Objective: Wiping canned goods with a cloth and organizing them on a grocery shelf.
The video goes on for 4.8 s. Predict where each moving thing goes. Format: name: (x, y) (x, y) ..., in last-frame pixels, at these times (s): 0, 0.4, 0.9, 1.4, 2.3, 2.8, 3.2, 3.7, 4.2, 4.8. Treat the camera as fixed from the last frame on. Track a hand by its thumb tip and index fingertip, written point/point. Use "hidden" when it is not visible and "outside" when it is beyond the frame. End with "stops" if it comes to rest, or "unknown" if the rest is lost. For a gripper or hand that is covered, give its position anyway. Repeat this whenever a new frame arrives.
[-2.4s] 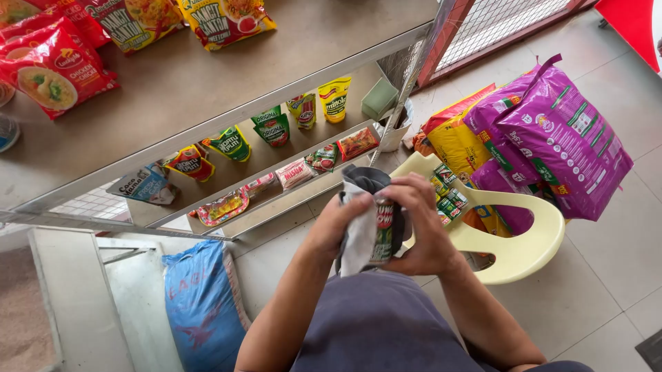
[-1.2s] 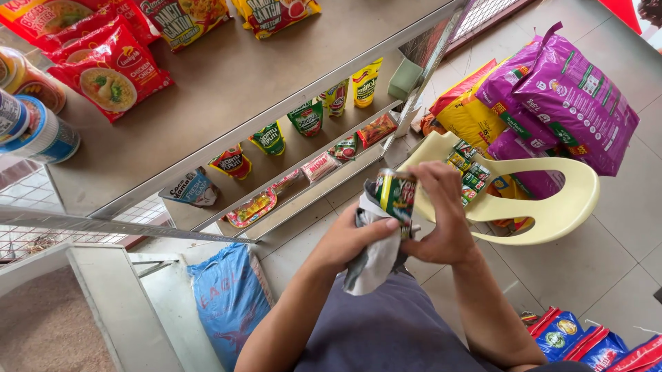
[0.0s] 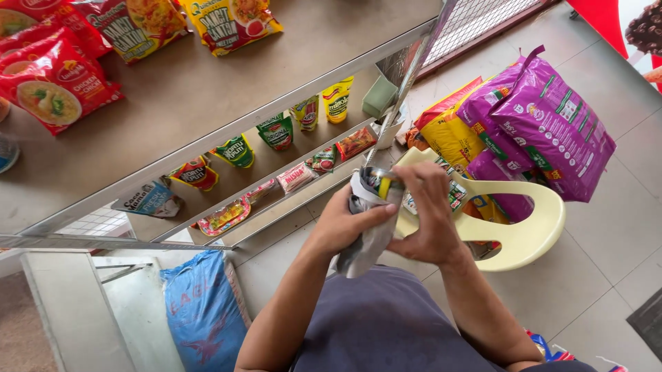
grey and white cloth: (364, 232) (392, 222) (459, 213) (435, 211) (425, 196) (416, 198) (408, 207) (365, 211) (310, 209) (301, 251)
green and yellow Young's Town sardine can: (385, 194) (419, 174) (462, 163) (450, 167) (450, 162) (437, 162) (432, 167) (384, 176) (357, 209) (319, 249)
left hand: (390, 208)/(385, 191) (404, 192)/(401, 183) (458, 209)/(437, 163) (434, 193)/(417, 175) (436, 180)/(422, 161) (432, 188)/(408, 164) (407, 198)/(398, 172) (379, 227)/(363, 185) (290, 213)/(293, 194) (320, 256)/(304, 220)
right hand: (374, 231)/(398, 169) (404, 208)/(440, 148) (473, 174)/(474, 135) (454, 177)/(447, 148) (454, 159)/(444, 142) (447, 160)/(438, 133) (447, 158)/(436, 131) (374, 209)/(381, 148) (335, 234)/(354, 183) (305, 271)/(311, 223)

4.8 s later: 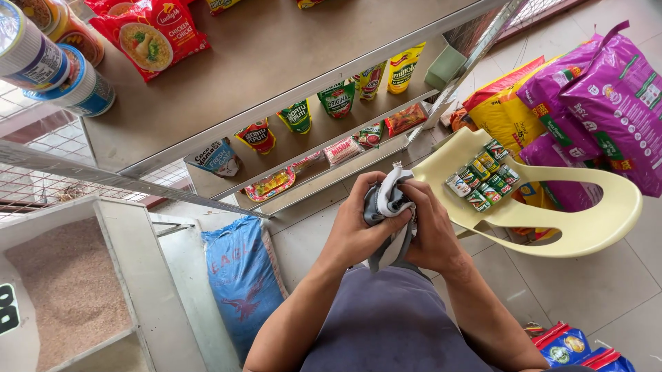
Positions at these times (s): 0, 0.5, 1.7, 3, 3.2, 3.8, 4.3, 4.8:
grey and white cloth: (389, 210) (376, 208) (419, 189) (380, 195) (346, 224) (301, 240) (299, 228) (299, 228)
green and yellow Young's Town sardine can: (405, 210) (406, 211) (437, 133) outside outside outside outside outside
left hand: (411, 216)/(391, 180) (395, 221)/(387, 181) (398, 133)/(420, 138) (382, 173)/(373, 163) (346, 204)/(340, 197) (302, 233)/(297, 224) (300, 222)/(299, 214) (297, 222)/(298, 215)
right hand: (384, 232)/(401, 183) (396, 227)/(407, 181) (432, 155)/(435, 100) outside outside outside outside outside

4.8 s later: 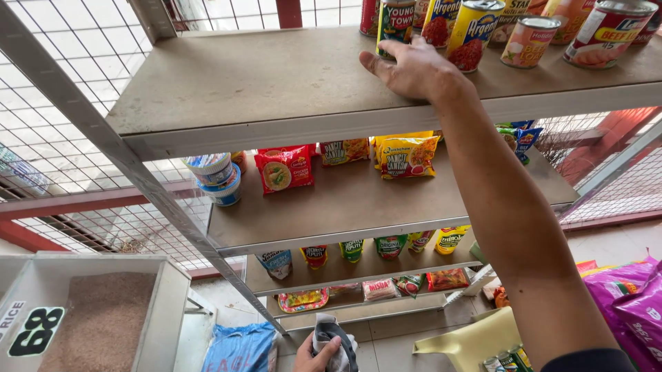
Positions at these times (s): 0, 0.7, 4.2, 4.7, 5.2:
grey and white cloth: (334, 343) outside hidden hidden (470, 343)
green Lucky 7 sardine can: outside outside outside outside (515, 341)
left hand: (336, 336)/(336, 329) (357, 343)/(366, 347) unknown
right hand: (360, 58)/(384, 39) (455, 311)/(458, 300) (502, 371)/outside outside (544, 344)/(544, 333)

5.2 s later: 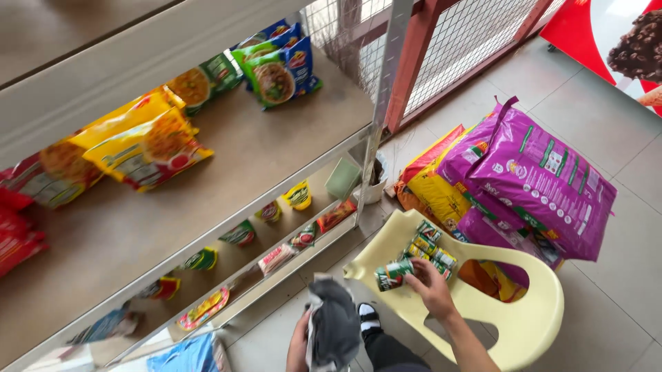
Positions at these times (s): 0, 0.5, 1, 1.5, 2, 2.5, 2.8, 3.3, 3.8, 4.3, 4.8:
grey and white cloth: (333, 322) outside outside outside (242, 348) (229, 345) (232, 362) outside outside outside outside
green Lucky 7 sardine can: (394, 275) (269, 362) outside outside outside outside outside outside outside outside outside
left hand: (307, 313)/(324, 303) (252, 362)/(275, 343) outside/(223, 361) outside/(232, 354) (240, 349)/(251, 332) (229, 331)/(232, 322) outside/(243, 351) outside/(191, 362) outside outside/(184, 371) outside
right hand: (407, 278)/(407, 264) outside/(259, 328) outside outside outside/(247, 359) outside/(257, 347) outside/(269, 340) outside/(230, 371) outside outside outside

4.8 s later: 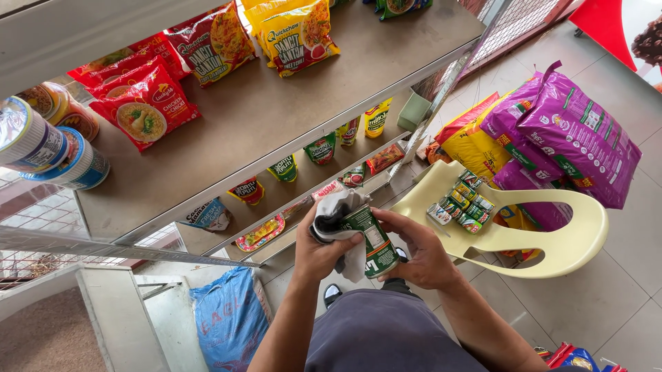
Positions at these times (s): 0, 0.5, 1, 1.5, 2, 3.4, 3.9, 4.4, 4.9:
grey and white cloth: (336, 222) (353, 213) (368, 232) (412, 219) (432, 202) (486, 163) (483, 170) (443, 161) (361, 201)
green Lucky 7 sardine can: (371, 243) (375, 227) (389, 221) (426, 186) (449, 158) (518, 144) (513, 150) (477, 176) (402, 209)
left hand: (363, 238)/(348, 201) (374, 231)/(358, 197) (387, 234)/(373, 197) (432, 220)/(417, 182) (428, 180)/(427, 158) (494, 137)/(490, 136) (489, 140)/(489, 141) (446, 151)/(450, 150) (361, 190)/(364, 185)
right hand: (379, 281)/(377, 210) (374, 261)/(381, 202) (379, 249)/(401, 190) (447, 196)/(438, 154) (463, 184)/(464, 128) (506, 175)/(528, 104) (499, 178)/(527, 109) (471, 212)/(473, 136) (417, 235)/(393, 180)

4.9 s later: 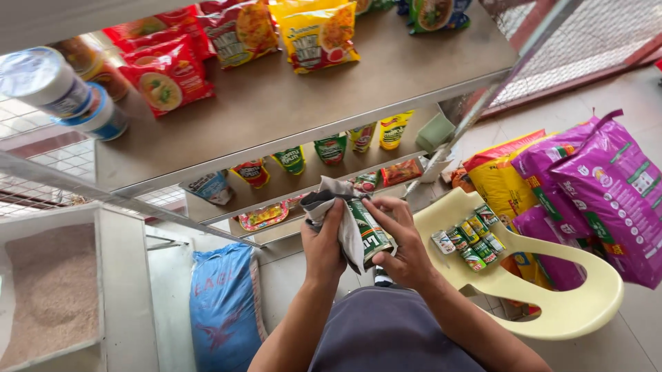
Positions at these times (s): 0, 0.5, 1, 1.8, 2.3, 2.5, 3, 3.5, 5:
grey and white cloth: (334, 212) (298, 222) (290, 239) (267, 254) (260, 269) (246, 256) (250, 245) (270, 238) (393, 194)
green Lucky 7 sardine can: (369, 229) (323, 231) (309, 235) (279, 208) (266, 224) (260, 264) (267, 264) (289, 246) (422, 204)
left hand: (336, 201)/(341, 197) (310, 227)/(300, 207) (306, 239)/(300, 207) (279, 245)/(276, 222) (250, 243)/(268, 221) (234, 225)/(256, 219) (254, 232)/(254, 212) (267, 222)/(274, 205) (400, 175)/(407, 170)
right hand: (370, 259)/(367, 199) (328, 267)/(330, 207) (308, 264)/(303, 203) (284, 251)/(297, 178) (273, 264)/(272, 195) (260, 295)/(234, 233) (271, 285)/(241, 232) (279, 273)/(268, 213) (402, 236)/(429, 159)

